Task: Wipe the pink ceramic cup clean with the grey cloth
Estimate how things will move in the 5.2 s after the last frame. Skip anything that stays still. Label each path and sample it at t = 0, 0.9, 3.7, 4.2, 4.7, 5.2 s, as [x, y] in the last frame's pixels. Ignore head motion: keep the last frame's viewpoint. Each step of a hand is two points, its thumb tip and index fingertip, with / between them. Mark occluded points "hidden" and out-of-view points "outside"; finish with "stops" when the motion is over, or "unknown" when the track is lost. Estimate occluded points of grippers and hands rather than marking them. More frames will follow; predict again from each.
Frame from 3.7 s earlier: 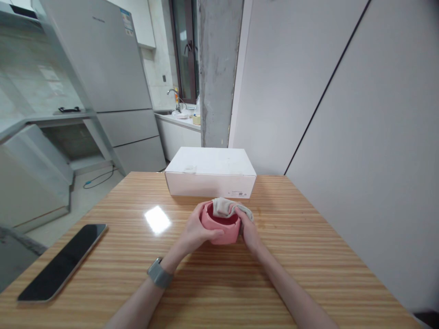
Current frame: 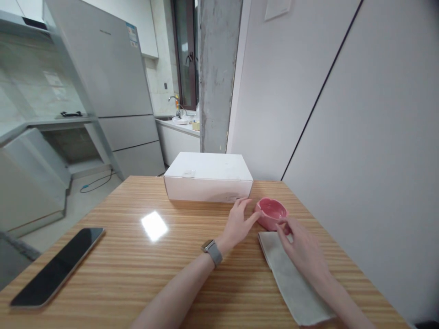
pink ceramic cup: [271, 214] [271, 214] hidden [166, 206] [164, 209] [164, 209]
grey cloth: [292, 277] [292, 277] [292, 277] [295, 276] [289, 277] [184, 289]
left hand: [260, 215]/[254, 201] [216, 227]/[215, 231] unknown
right hand: [277, 227]/[277, 226] [219, 236]/[215, 234] [222, 234]/[222, 241] [295, 240]/[301, 236] [292, 245]/[294, 247] [250, 257]/[247, 253]

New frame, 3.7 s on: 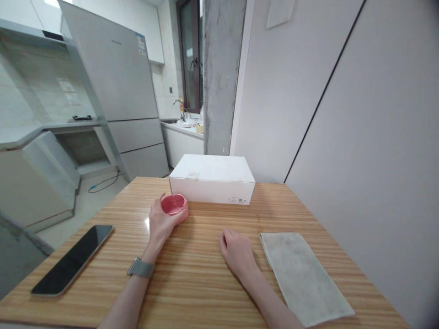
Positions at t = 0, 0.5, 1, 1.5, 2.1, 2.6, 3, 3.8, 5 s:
grey cloth: [302, 275] [297, 277] [292, 277] [189, 285] [143, 274] [135, 274] stops
right hand: [225, 234]/[225, 241] [298, 242]/[303, 239] [293, 245]/[296, 248] [252, 255]/[250, 252] [259, 257]/[257, 259] [231, 254]/[231, 264] [228, 263]/[226, 271] [229, 263]/[227, 273] [229, 265]/[227, 275]

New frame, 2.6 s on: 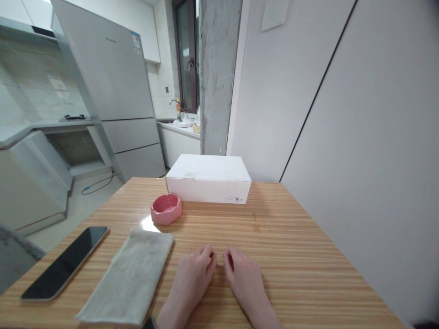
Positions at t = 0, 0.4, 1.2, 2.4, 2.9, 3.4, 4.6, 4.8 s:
pink ceramic cup: [166, 208] [166, 208] [166, 208] [166, 208] [166, 208] [167, 206] [212, 212] [212, 212]
left hand: [209, 253]/[210, 260] [213, 262]/[214, 267] [214, 262]/[214, 267] [214, 265]/[215, 269] [216, 266]/[217, 273] [179, 205]/[162, 192] [206, 232]/[200, 215] [165, 271]/[159, 267]
right hand: [228, 252]/[228, 262] [225, 261]/[223, 270] [225, 261]/[224, 271] [225, 263]/[224, 273] [226, 264]/[224, 274] [223, 261]/[224, 271] [225, 260]/[225, 271] [229, 254]/[230, 266]

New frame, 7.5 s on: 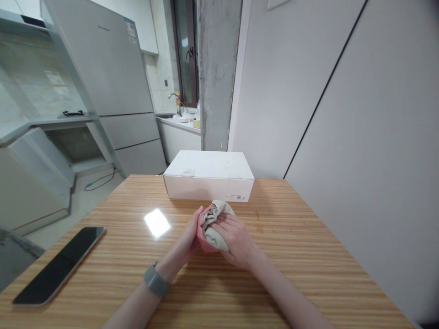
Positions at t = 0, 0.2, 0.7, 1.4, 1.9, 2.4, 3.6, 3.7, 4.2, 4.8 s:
pink ceramic cup: [208, 231] [210, 226] [203, 237] [214, 225] [202, 237] [207, 231] [210, 227] [207, 236] [219, 221] [219, 223]
grey cloth: [217, 224] [220, 221] [217, 240] [225, 220] [217, 239] [220, 225] [224, 229] [218, 237] [234, 220] [233, 222]
left hand: [205, 207]/[217, 210] [205, 209]/[213, 207] [203, 210]/[216, 218] [204, 211]/[215, 211] [202, 208]/[218, 218] [203, 207]/[213, 209] [207, 209]/[220, 214] [210, 209]/[219, 212] [216, 220]/[223, 211] [213, 215]/[223, 210]
right hand: [214, 245]/[204, 228] [213, 235]/[204, 222] [212, 258]/[203, 240] [221, 235]/[209, 222] [213, 258]/[204, 240] [214, 245]/[206, 231] [218, 249]/[208, 231] [215, 253]/[205, 237] [229, 230]/[219, 224] [228, 232]/[219, 228]

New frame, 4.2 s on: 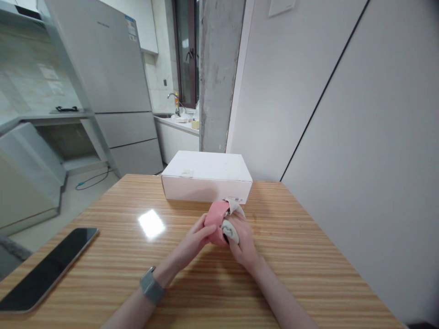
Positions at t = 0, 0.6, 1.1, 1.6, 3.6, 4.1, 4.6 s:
pink ceramic cup: [217, 223] [218, 225] [206, 233] [217, 225] [218, 224] [211, 230] [209, 229]
grey cloth: [233, 222] [232, 224] [218, 236] [232, 226] [233, 221] [223, 228] [221, 230]
left hand: [215, 221]/[221, 213] [212, 216]/[221, 212] [208, 211]/[217, 214] [212, 218]/[218, 215] [215, 220]/[222, 213] [209, 211]/[217, 214] [211, 215]/[217, 216]
right hand: [228, 233]/[218, 226] [227, 234]/[217, 230] [213, 257]/[203, 236] [226, 238]/[216, 232] [228, 226]/[224, 235] [217, 237]/[209, 236] [214, 247]/[207, 237]

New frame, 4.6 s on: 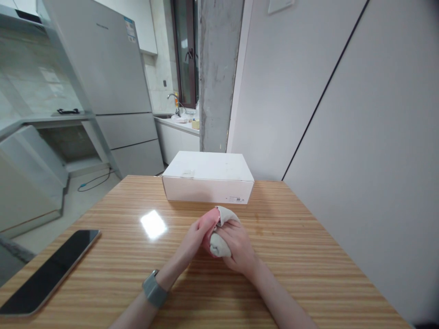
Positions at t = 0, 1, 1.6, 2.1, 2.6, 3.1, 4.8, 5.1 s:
pink ceramic cup: [211, 230] [216, 242] [216, 223] [223, 236] [221, 223] [220, 227] [221, 230] [218, 231]
grey cloth: [223, 231] [227, 214] [231, 213] [235, 213] [235, 209] [234, 208] [236, 210] [230, 210]
left hand: [213, 216]/[218, 217] [206, 210]/[217, 221] [205, 210]/[213, 207] [209, 219]/[219, 229] [213, 220]/[216, 218] [208, 215]/[211, 220] [210, 216]/[213, 213] [207, 219]/[213, 217]
right hand: [217, 249]/[209, 238] [226, 215]/[217, 217] [233, 217]/[229, 208] [237, 206]/[231, 204] [238, 211]/[235, 203] [238, 208]/[233, 203] [248, 207]/[235, 203] [241, 208]/[230, 206]

